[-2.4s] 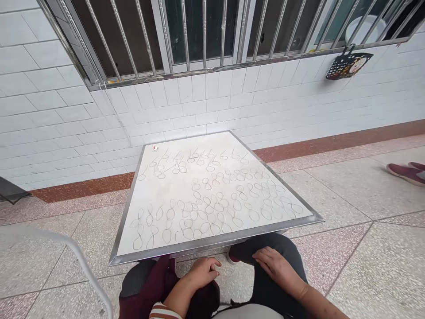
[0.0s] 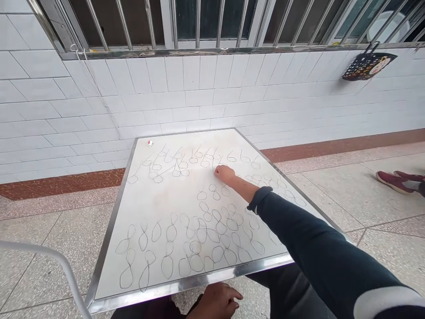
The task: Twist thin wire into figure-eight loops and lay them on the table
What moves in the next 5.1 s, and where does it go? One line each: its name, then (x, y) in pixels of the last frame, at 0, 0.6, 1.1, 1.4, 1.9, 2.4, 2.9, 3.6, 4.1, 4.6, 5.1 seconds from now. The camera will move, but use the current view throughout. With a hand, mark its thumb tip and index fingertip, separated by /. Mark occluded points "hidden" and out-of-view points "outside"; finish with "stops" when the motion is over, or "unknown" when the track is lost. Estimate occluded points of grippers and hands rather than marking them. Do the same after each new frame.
thin dark wire loop: (215, 172) (235, 239) (228, 302) (231, 313) outside outside outside outside outside outside outside
left hand: (236, 305)/(244, 299) (210, 259)/(211, 244) (214, 289)/(214, 267) (217, 299)/(219, 275) (223, 318)/(222, 288) outside/(227, 303) outside/(240, 312) outside outside/(205, 276) outside/(195, 276) outside/(195, 274)
right hand: (214, 173)/(215, 173) (245, 228)/(244, 230) (242, 304)/(238, 300) outside/(241, 316) outside outside outside/(239, 313) outside/(220, 294) outside/(225, 306) outside/(225, 308) (236, 318)/(221, 315)

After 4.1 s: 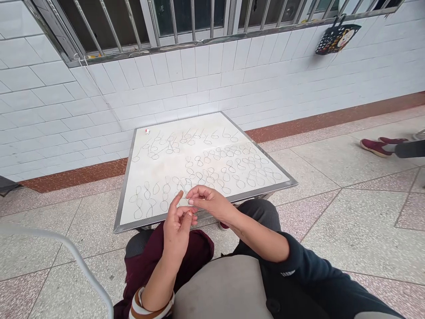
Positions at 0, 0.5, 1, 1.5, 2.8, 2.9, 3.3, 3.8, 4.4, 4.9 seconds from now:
left hand: (191, 210)/(180, 193) (193, 213)/(175, 193) (195, 213)/(174, 192) (193, 213)/(180, 193) (179, 206)/(166, 194) (178, 206)/(166, 194) (179, 205)/(167, 194) (182, 206)/(170, 194) (177, 207)/(170, 194) (175, 206)/(170, 193)
right hand: (189, 202)/(188, 198) (187, 201)/(188, 200) (192, 200)/(185, 202) (191, 191)/(188, 195) (182, 200)/(187, 198) (182, 200)/(187, 199) (184, 200)/(189, 199) (185, 202)/(190, 202) (184, 205)/(190, 202) (187, 201)/(193, 197)

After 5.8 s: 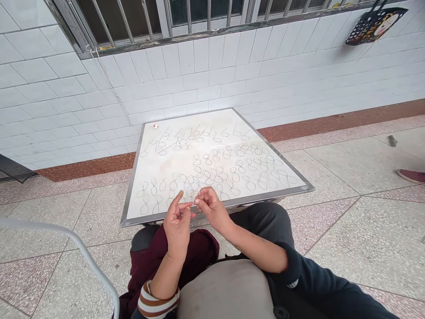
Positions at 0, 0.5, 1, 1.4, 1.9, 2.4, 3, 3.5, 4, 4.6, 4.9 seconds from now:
thin dark wire loop: (193, 202) (195, 203) (192, 203) (191, 204) (191, 205) (192, 204) (196, 207) (196, 207) (199, 207) stops
left hand: (190, 206)/(181, 192) (193, 207)/(184, 193) (190, 205)/(182, 196) (189, 206)/(181, 197) (191, 208)/(183, 196) (193, 209)/(186, 196) (194, 211)/(185, 197) (195, 213)/(187, 197) (198, 214)/(191, 198) stops
right hand: (195, 200)/(200, 196) (196, 203)/(200, 199) (194, 202)/(196, 205) (193, 203)/(196, 208) (191, 203)/(191, 206) (194, 203)/(195, 207) (197, 201)/(197, 207) (200, 202)/(198, 204) (202, 203)/(200, 206) stops

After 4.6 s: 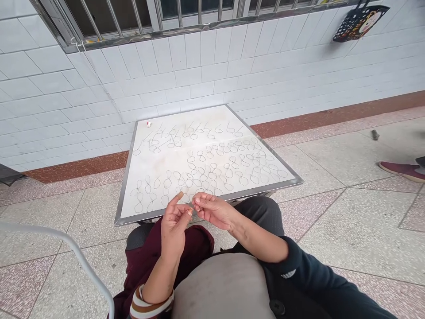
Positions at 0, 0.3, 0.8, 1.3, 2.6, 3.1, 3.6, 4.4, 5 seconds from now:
left hand: (191, 210)/(182, 194) (193, 211)/(185, 193) (190, 210)/(182, 194) (189, 209)/(179, 191) (191, 215)/(186, 196) (189, 212)/(181, 196) (187, 209)/(177, 195) (182, 207)/(171, 196) (182, 208)/(177, 196)
right hand: (196, 199)/(196, 202) (197, 200)/(195, 202) (195, 197)/(195, 202) (192, 198)/(188, 206) (190, 201)/(192, 211) (192, 198)/(190, 208) (194, 193)/(188, 203) (187, 206)/(186, 205) (190, 200)/(189, 204)

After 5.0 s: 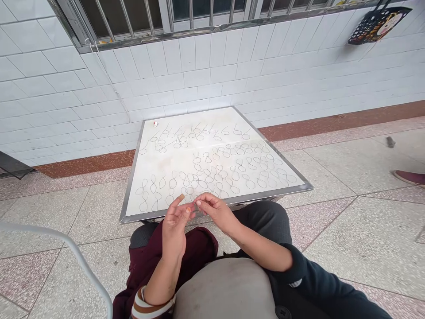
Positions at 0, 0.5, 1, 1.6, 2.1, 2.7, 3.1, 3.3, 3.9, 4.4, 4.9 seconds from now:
thin dark wire loop: (195, 202) (194, 206) (195, 206) (197, 207) (196, 207) (198, 210) (197, 211) (198, 211) (189, 217) stops
left hand: (189, 209)/(183, 197) (188, 210)/(181, 199) (194, 212)/(185, 199) (194, 212)/(185, 197) (195, 210)/(182, 196) (197, 211)/(184, 196) (196, 211)/(185, 196) (197, 212)/(186, 196) (188, 207)/(176, 198) stops
right hand: (196, 202)/(195, 206) (197, 203)/(195, 204) (198, 203)/(198, 204) (197, 207)/(199, 202) (197, 208)/(202, 203) (197, 210)/(202, 206) (197, 212)/(201, 208) (197, 212)/(201, 208) (190, 226)/(191, 210) (190, 224)/(185, 211) (188, 225)/(187, 210)

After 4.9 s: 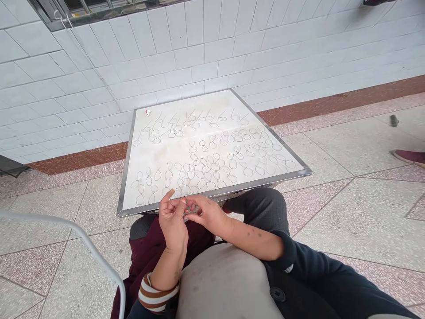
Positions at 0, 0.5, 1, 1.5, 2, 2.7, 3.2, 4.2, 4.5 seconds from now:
thin dark wire loop: (186, 209) (189, 205) (191, 202) (192, 202) (193, 201) (194, 194) (186, 152) (183, 148) (180, 148)
left hand: (184, 199)/(173, 191) (187, 199)/(176, 190) (189, 200)/(177, 190) (190, 201)/(179, 189) (189, 200)/(180, 188) (176, 199)/(174, 190) (203, 213)/(205, 218) (201, 212)/(204, 211) (202, 212)/(205, 215)
right hand: (184, 217)/(182, 202) (188, 213)/(186, 201) (193, 204)/(189, 201) (195, 204)/(191, 203) (195, 203)/(193, 204) (196, 195)/(196, 195) (190, 154)/(189, 154) (189, 147)/(187, 149) (192, 180)/(190, 182)

